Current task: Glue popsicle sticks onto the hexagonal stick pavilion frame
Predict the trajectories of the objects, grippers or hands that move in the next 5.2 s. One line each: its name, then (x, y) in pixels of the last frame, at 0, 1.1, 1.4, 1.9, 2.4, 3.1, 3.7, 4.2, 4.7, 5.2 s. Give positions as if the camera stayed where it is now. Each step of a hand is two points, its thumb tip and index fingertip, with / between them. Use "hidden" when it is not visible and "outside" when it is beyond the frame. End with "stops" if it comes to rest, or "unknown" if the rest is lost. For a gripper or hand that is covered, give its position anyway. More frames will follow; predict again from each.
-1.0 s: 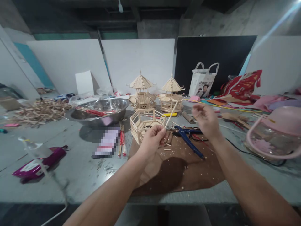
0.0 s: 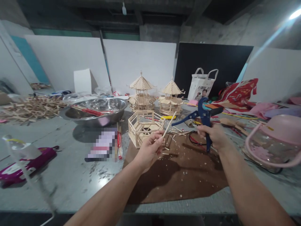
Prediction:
thin wooden stick: (168, 126) (164, 122) (170, 128) (172, 129) (172, 129) (177, 124) (182, 136) (182, 136) (182, 136) (184, 125)
blue cutting pliers: (201, 116) (179, 133) (172, 140) (171, 142) (171, 142) (179, 139) (189, 146) (189, 146) (188, 146) (189, 139)
left hand: (165, 139)/(164, 142) (160, 134)/(159, 138) (164, 138)/(161, 143) (166, 140)/(162, 143) (165, 140)/(162, 145) (171, 133)/(169, 139) (179, 141)/(180, 146) (179, 141)/(179, 146) (179, 142)/(180, 146) (179, 133)/(178, 140)
right hand: (196, 126)/(203, 131) (182, 141)/(178, 131) (176, 150)/(171, 137) (175, 150)/(171, 139) (175, 150)/(173, 144) (180, 144)/(180, 142) (181, 152)/(192, 157) (181, 152)/(192, 158) (181, 153)/(192, 158) (187, 146)/(185, 140)

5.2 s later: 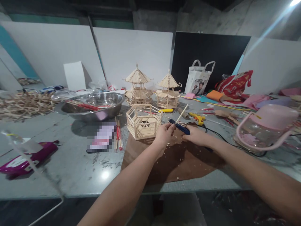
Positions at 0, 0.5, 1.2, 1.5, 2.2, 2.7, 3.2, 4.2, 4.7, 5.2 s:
thin wooden stick: (179, 117) (177, 116) (167, 123) (164, 131) (166, 131) (160, 132) (144, 119) (133, 121) (118, 112) (124, 112)
blue cutting pliers: (184, 130) (182, 128) (178, 126) (173, 125) stops
yellow hot glue gun: (198, 118) (198, 118) (198, 118) (198, 118) (198, 118) (198, 118) (198, 118) (198, 118) (196, 117) (203, 96)
thin wooden stick offcut: hidden hidden hidden hidden hidden (171, 131) (175, 138) stops
left hand: (175, 125)/(174, 131) (177, 123)/(174, 131) (160, 131)/(161, 136) (162, 133)/(162, 136) (162, 133)/(163, 134) (162, 133)/(162, 133) (145, 126)/(145, 122) (132, 124)/(133, 125) (121, 117)/(122, 121) (125, 119)/(125, 122)
right hand: (183, 137)/(181, 131) (185, 136)/(175, 126) (177, 127)/(180, 122) (169, 132)/(168, 129) (171, 134)/(169, 132) (169, 131)/(167, 131) (158, 122)/(158, 123) (170, 110)/(168, 112) (197, 121)/(200, 122) (199, 103)/(197, 105)

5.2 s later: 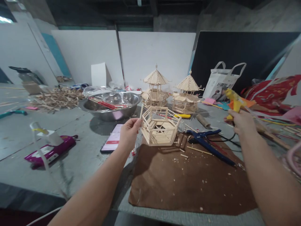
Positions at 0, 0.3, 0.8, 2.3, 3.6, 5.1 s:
thin wooden stick: (142, 113) (150, 120) (139, 113) (161, 127) (160, 123) (146, 114)
yellow hot glue gun: (236, 102) (225, 98) (194, 118) (210, 107) (208, 108) (176, 131)
left hand: (142, 121)/(142, 123) (147, 126)/(146, 128) (140, 120)/(140, 123) (161, 129)/(159, 129) (161, 124)/(160, 125) (147, 120)/(147, 123)
right hand: (228, 110)/(225, 112) (210, 112)/(213, 111) (189, 131)/(188, 126) (201, 116)/(199, 115) (199, 117)/(197, 116) (171, 140)/(171, 136)

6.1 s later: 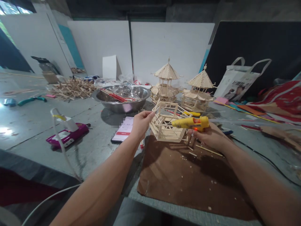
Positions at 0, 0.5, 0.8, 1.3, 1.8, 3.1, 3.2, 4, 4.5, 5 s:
yellow hot glue gun: (193, 124) (196, 123) (197, 122) (205, 119) (202, 120) (206, 119) (207, 119) (210, 119) stops
right hand: (187, 132)/(186, 129) (190, 132)/(193, 135) (191, 131)/(190, 130) (202, 125)/(201, 127) (200, 127)/(201, 130) (202, 128)/(202, 129) (202, 128)/(203, 128) (206, 128)/(207, 127) (206, 128)/(209, 128) (207, 128)/(210, 129)

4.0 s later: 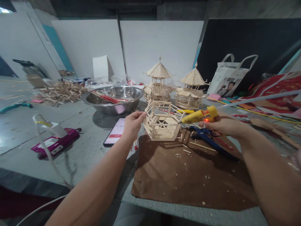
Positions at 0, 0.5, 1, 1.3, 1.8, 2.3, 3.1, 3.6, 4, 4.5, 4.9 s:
thin wooden stick: (148, 106) (148, 106) (148, 106) (148, 106) (148, 106) (153, 111) (164, 115) stops
yellow hot glue gun: (201, 116) (202, 116) (202, 116) (204, 119) (220, 112) (220, 115) (218, 121) stops
left hand: (148, 113)/(147, 116) (149, 113)/(147, 117) (149, 113)/(147, 116) (148, 113)/(147, 116) (148, 113)/(147, 116) (149, 116)/(150, 118) (153, 117)/(156, 116) (160, 135)/(158, 114) (161, 133)/(158, 115) (161, 131)/(159, 117) (161, 131)/(159, 119)
right hand: (198, 125)/(198, 124) (198, 125)/(201, 126) (198, 126)/(201, 126) (204, 129)/(208, 129) (213, 113)/(219, 116) unknown

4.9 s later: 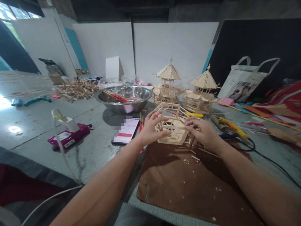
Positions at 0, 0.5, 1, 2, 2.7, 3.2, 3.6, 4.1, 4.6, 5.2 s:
left hand: (169, 133)/(168, 121) (170, 133)/(168, 121) (169, 132)/(167, 124) (167, 127)/(166, 126) (168, 130)/(167, 125) (166, 125)/(167, 124) (164, 122)/(166, 124) (164, 122)/(167, 124) (162, 120)/(167, 123) (165, 130)/(167, 121)

